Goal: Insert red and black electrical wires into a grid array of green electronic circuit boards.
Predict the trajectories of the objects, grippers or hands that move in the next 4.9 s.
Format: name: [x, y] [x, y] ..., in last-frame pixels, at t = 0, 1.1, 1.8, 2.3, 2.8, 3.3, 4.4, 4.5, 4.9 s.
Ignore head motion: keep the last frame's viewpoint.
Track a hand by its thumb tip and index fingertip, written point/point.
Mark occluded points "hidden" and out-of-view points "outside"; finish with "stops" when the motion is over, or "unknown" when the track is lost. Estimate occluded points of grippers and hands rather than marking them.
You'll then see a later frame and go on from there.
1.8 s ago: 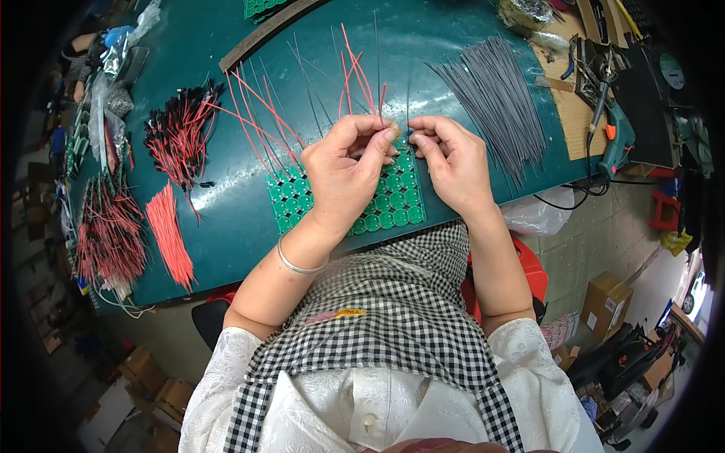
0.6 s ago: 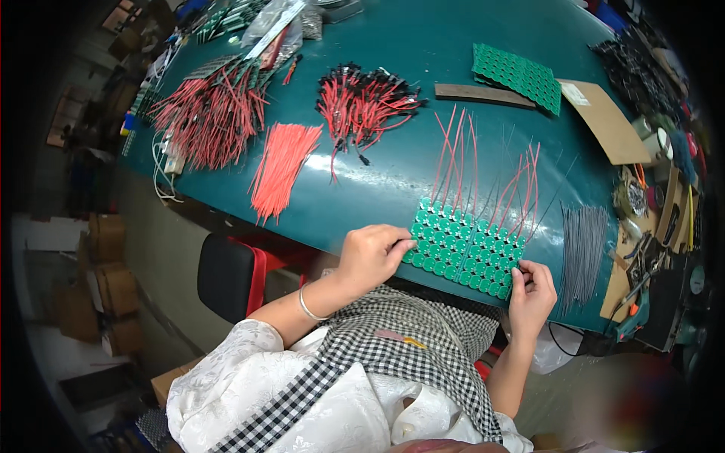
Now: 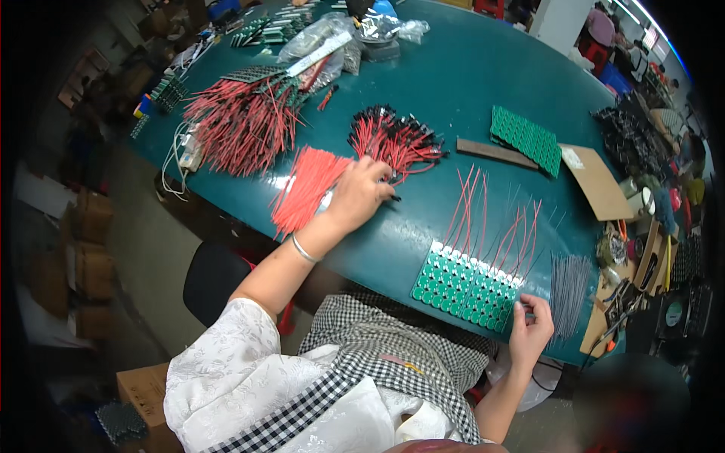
red and black connector wire: [389, 196] [464, 312] [475, 287] [468, 267] [461, 260] [460, 260] [468, 254] stops
red and black connector wire: hidden hidden [356, 201] [371, 230] [394, 229] [407, 247] stops
left hand: [387, 198]/[391, 194] [459, 310]/[458, 311] [362, 193]/[352, 191] [371, 229]/[364, 224] [387, 231]/[388, 227] [404, 250]/[407, 248] stops
right hand: [519, 305]/[523, 298] [480, 306]/[481, 304] [470, 283]/[469, 281] [453, 264]/[455, 262] [451, 257]/[454, 259] [449, 259]/[451, 257] [450, 252]/[451, 254] [449, 253]/[451, 255] [448, 254]/[451, 260]

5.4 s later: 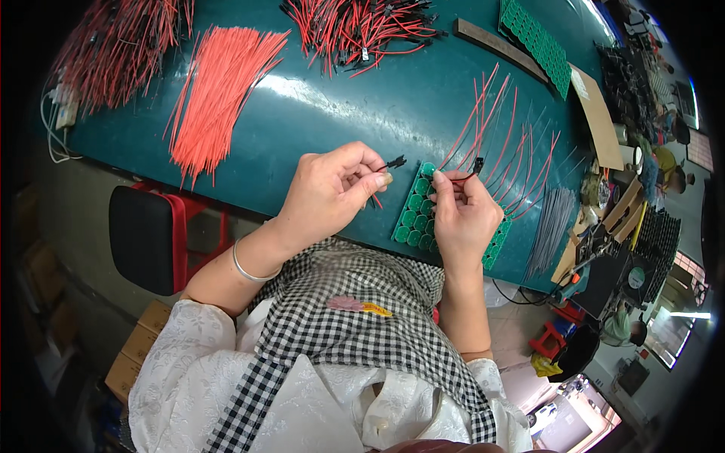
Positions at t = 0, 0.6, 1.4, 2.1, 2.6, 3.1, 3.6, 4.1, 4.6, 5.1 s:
red and black connector wire: [464, 177] [450, 153] [457, 149] stops
red and black connector wire: [382, 168] [382, 168] [382, 168] [421, 222] [460, 237] [500, 207] [481, 206] [463, 190] [460, 195] [460, 198]
small bunch of connector wires: hidden hidden hidden hidden hidden hidden [407, 62] [388, 121] [362, 136] [362, 136]
right hand: [439, 173]/[444, 182] [428, 167]/[447, 184] [425, 166]/[445, 182] [418, 221]/[422, 231] [467, 213]/[470, 222] [471, 215]/[471, 215] [465, 200]/[461, 200] [450, 180]/[454, 179] stops

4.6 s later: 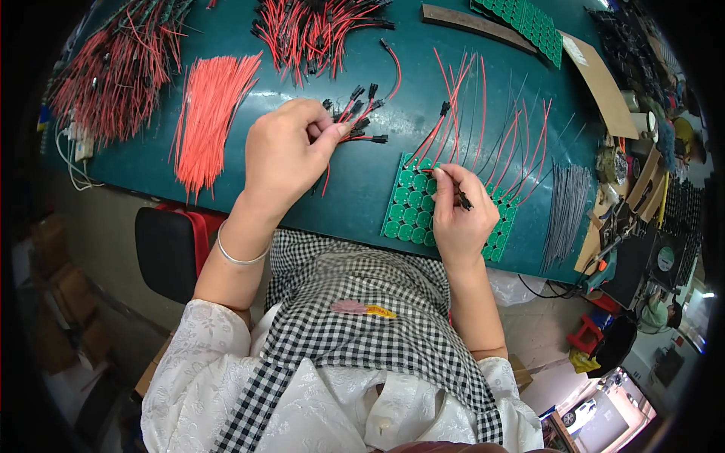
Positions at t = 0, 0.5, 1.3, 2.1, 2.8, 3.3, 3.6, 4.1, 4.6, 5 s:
red and black connector wire: [449, 183] [448, 186] [445, 187] [433, 136] stops
red and black connector wire: hidden [357, 145] [381, 173] [397, 178] [463, 200] [475, 181] [474, 181] [467, 166] [461, 147] [461, 147]
red and black connector wire: hidden hidden hidden hidden hidden hidden [352, 110] [346, 116] [420, 205] [435, 239]
left hand: [340, 126]/[321, 129] [353, 157]/[345, 155] [377, 188]/[365, 185] [391, 203]/[388, 194] [408, 219]/[405, 211] [341, 138]/[327, 137] [337, 127]/[328, 129] [331, 135]/[324, 137] [405, 212]/[406, 204] [418, 239]/[417, 240]
right hand: [438, 172]/[446, 172] [437, 174]/[445, 171] [437, 172]/[442, 171] [417, 182]/[428, 180] [440, 204]/[444, 205] [448, 176]/[452, 180] [449, 176]/[452, 180] [440, 171]/[450, 180] [427, 196]/[436, 191] [445, 226]/[448, 221]

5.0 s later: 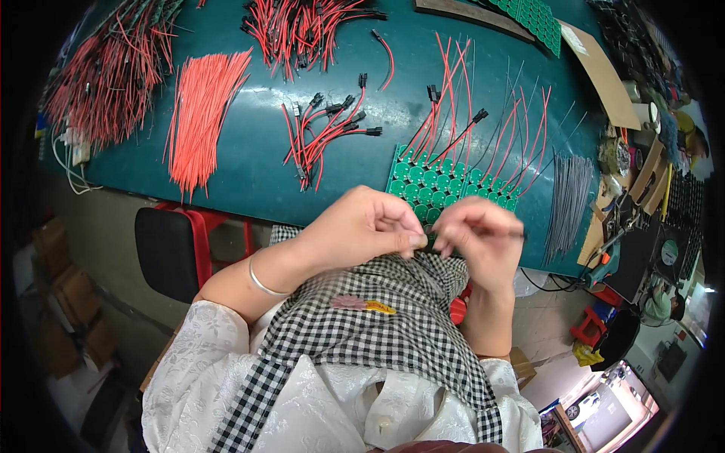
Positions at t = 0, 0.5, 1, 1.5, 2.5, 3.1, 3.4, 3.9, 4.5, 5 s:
red and black connector wire: [433, 232] [479, 179] [473, 172] [474, 154] [463, 141] stops
red and black connector wire: hidden hidden [323, 110] [348, 130] [463, 216] [487, 179] [491, 177] [488, 171] [490, 152] [480, 148]
red and black connector wire: hidden hidden [328, 114] [353, 128] [429, 214] [385, 157] [381, 154] [377, 147] [377, 141] [433, 206]
left hand: [414, 233]/[414, 233] [337, 134]/[324, 131] [323, 116]/[316, 116] [345, 140]/[344, 134] [420, 225]/[421, 227] [382, 175]/[381, 168] [378, 175]/[379, 166] [373, 171]/[373, 168] [366, 169]/[369, 165] [409, 217]/[415, 212]
right hand: [443, 219]/[445, 214] [457, 170]/[460, 171] [457, 167]/[461, 174] [446, 165]/[457, 176] [459, 208]/[457, 203] [471, 175]/[475, 182] [470, 174]/[475, 181] [470, 171]/[476, 179] [458, 164]/[472, 177] [442, 201]/[450, 188]

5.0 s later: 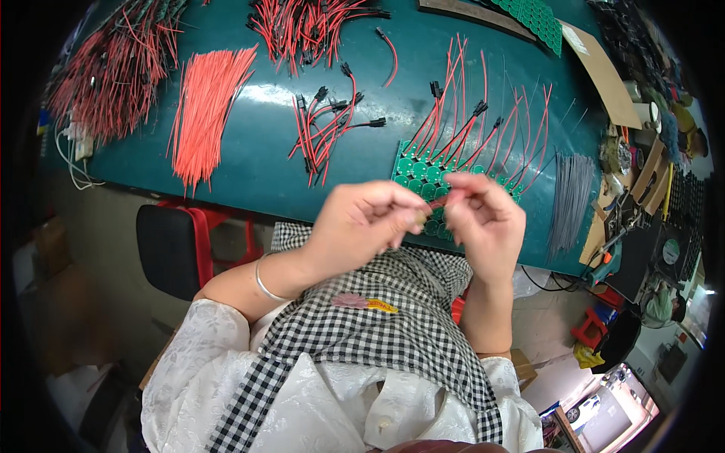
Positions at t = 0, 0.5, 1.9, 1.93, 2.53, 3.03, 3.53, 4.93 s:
red and black connector wire: [437, 202] [504, 176] [511, 175] [512, 175] [496, 144] stops
red and black connector wire: hidden hidden [376, 156] [377, 157] [411, 174] [475, 208] [529, 200] [510, 199]
left hand: [413, 213]/[419, 207] [359, 133]/[354, 118] [374, 159]/[378, 152] [374, 159]/[377, 153] [401, 186]/[401, 184] [441, 228]/[438, 231] [393, 162]/[387, 160] [334, 112]/[349, 110]
right hand: [446, 197]/[454, 184] [487, 176]/[490, 181] [488, 176]/[491, 184] [488, 176]/[491, 185] [480, 168]/[488, 177] [479, 201]/[479, 201] [497, 187]/[498, 188] [496, 182]/[501, 186]

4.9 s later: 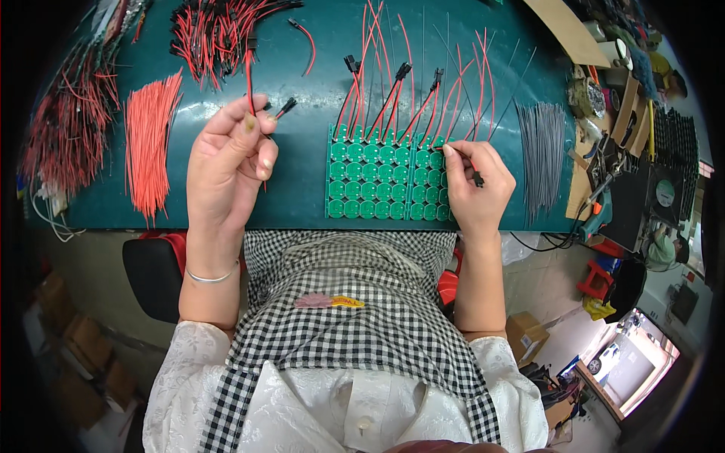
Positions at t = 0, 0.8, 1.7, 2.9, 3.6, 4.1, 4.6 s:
red and black connector wire: [464, 162] [451, 114] stops
red and black connector wire: [249, 85] [413, 174] [481, 160] [464, 117] stops
red and black connector wire: hidden [267, 125] [267, 125] [305, 117] [443, 187] [499, 158] [500, 154]
red and black connector wire: hidden hidden hidden [284, 129] [388, 197] [341, 183] [323, 165]
left hand: [243, 117]/[259, 110] [384, 200]/[394, 201] [268, 138]/[255, 127] [283, 138]/[290, 127] [391, 211]/[393, 211] [342, 182]/[352, 174] [321, 169]/[323, 160]
right hand: [448, 147]/[454, 150] [415, 184]/[418, 168] [460, 152]/[464, 152] [449, 141]/[460, 149] [442, 197]/[439, 187] [474, 156]/[474, 156] [477, 153]/[478, 158]

